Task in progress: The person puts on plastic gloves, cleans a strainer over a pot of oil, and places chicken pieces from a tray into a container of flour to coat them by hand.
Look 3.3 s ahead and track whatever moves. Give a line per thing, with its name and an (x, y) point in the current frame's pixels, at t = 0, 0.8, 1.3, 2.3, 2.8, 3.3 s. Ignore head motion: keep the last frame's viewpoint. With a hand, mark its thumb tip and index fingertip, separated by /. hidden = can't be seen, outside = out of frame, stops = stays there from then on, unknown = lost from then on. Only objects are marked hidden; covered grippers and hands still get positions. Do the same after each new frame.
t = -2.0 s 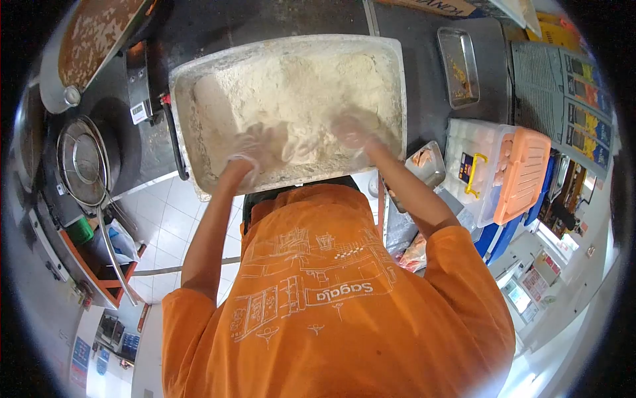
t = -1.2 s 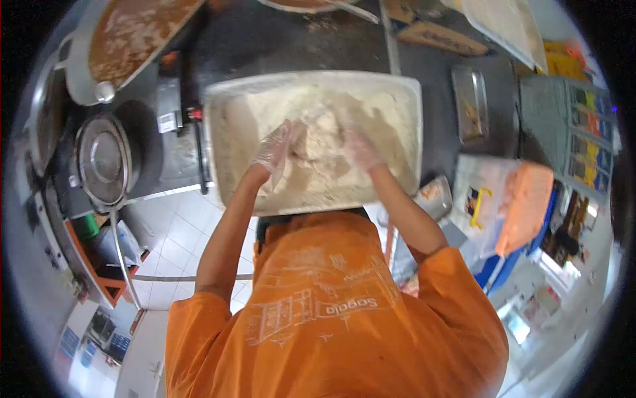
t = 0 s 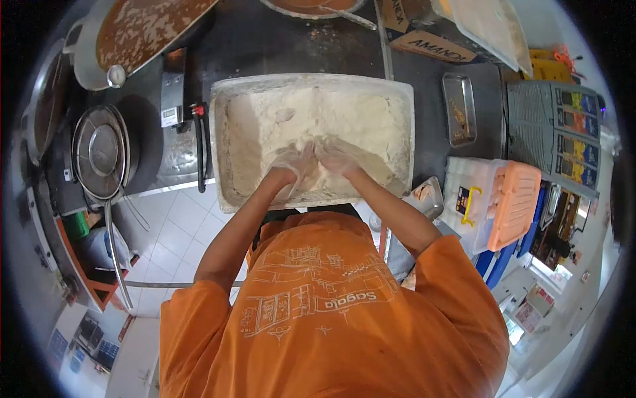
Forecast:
flour-coated chicken pieces: (313, 157) (308, 123) (307, 159) (305, 166) (296, 124) (303, 158)
left hand: (304, 167)/(306, 143) (275, 127)/(264, 117) (271, 159)/(268, 148) (292, 165)/(295, 145) (285, 128)/(277, 116) (293, 155)/(283, 140)
right hand: (321, 157)/(318, 148) (332, 122)/(330, 104) (332, 156)/(324, 147) (316, 151)/(317, 147) (301, 119)/(301, 108) (310, 146)/(301, 133)

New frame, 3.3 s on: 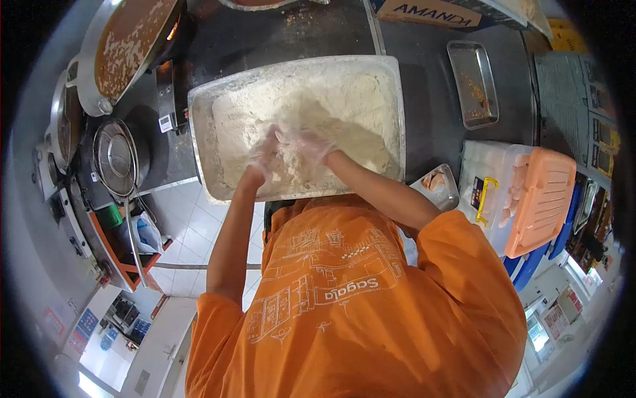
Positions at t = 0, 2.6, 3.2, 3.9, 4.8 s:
flour-coated chicken pieces: (286, 149) (296, 137) (307, 149) (308, 147) (306, 156)
left hand: (276, 147)/(270, 132) (253, 134)/(256, 111) (292, 144)/(297, 129) (281, 148)/(288, 130) (292, 152)/(291, 141)
right hand: (287, 137)/(281, 125) (316, 117)/(316, 109) (312, 131)/(317, 130) (324, 150)/(323, 145) (314, 139)/(316, 136)

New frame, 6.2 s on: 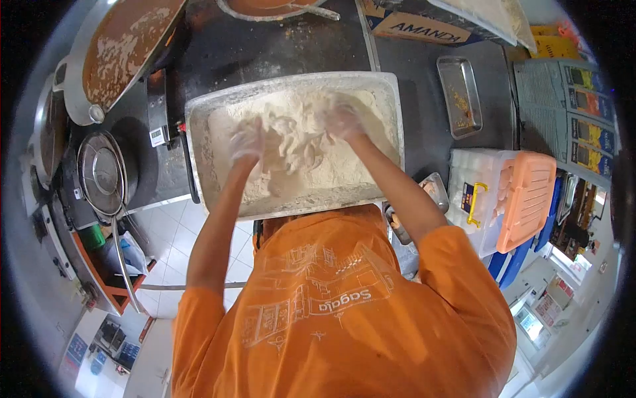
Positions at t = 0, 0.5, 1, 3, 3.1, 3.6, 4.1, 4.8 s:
flour-coated chicken pieces: (296, 144) (300, 161) (310, 172) (275, 13) (277, 36) (291, 147) (295, 165) (295, 160)
left hand: (264, 140)/(252, 132) (296, 167)/(289, 149) (301, 160)/(298, 156) outside (269, 35)/(268, 17) (278, 139)/(282, 130) (281, 164)/(283, 148) (280, 166)/(281, 144)
right hand: (318, 119)/(321, 114) (308, 158)/(307, 148) (309, 163)/(305, 148) outside (288, 9)/(283, 11) (305, 136)/(308, 133) (295, 146)/(299, 148) (298, 138)/(293, 140)

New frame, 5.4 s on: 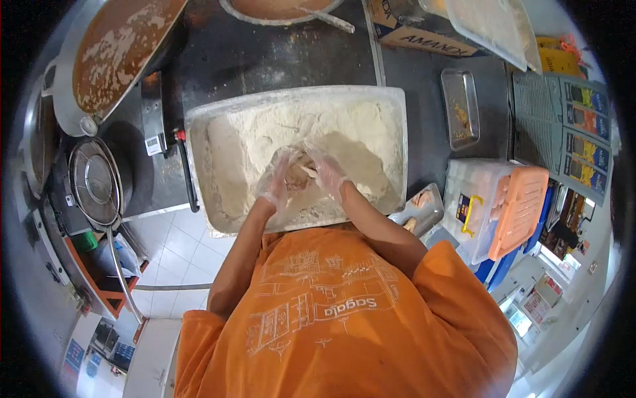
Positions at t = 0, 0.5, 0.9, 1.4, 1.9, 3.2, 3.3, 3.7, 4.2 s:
flour-coated chicken pieces: (299, 171) (284, 15) (284, 108) (287, 185) (286, 176) (295, 171) (292, 163) (277, 8) outside
left hand: (290, 167)/(286, 152) outside (264, 103)/(269, 85) (274, 187)/(277, 170) (268, 188)/(276, 163) (280, 156)/(288, 155) (275, 141)/(293, 145) outside (242, 40)/(265, 43)
right hand: (306, 143)/(300, 143) outside (314, 101)/(311, 87) (296, 179)/(301, 172) (298, 163)/(295, 166) (302, 148)/(292, 154) (299, 134)/(290, 145) outside/(275, 2) (311, 17)/(301, 18)

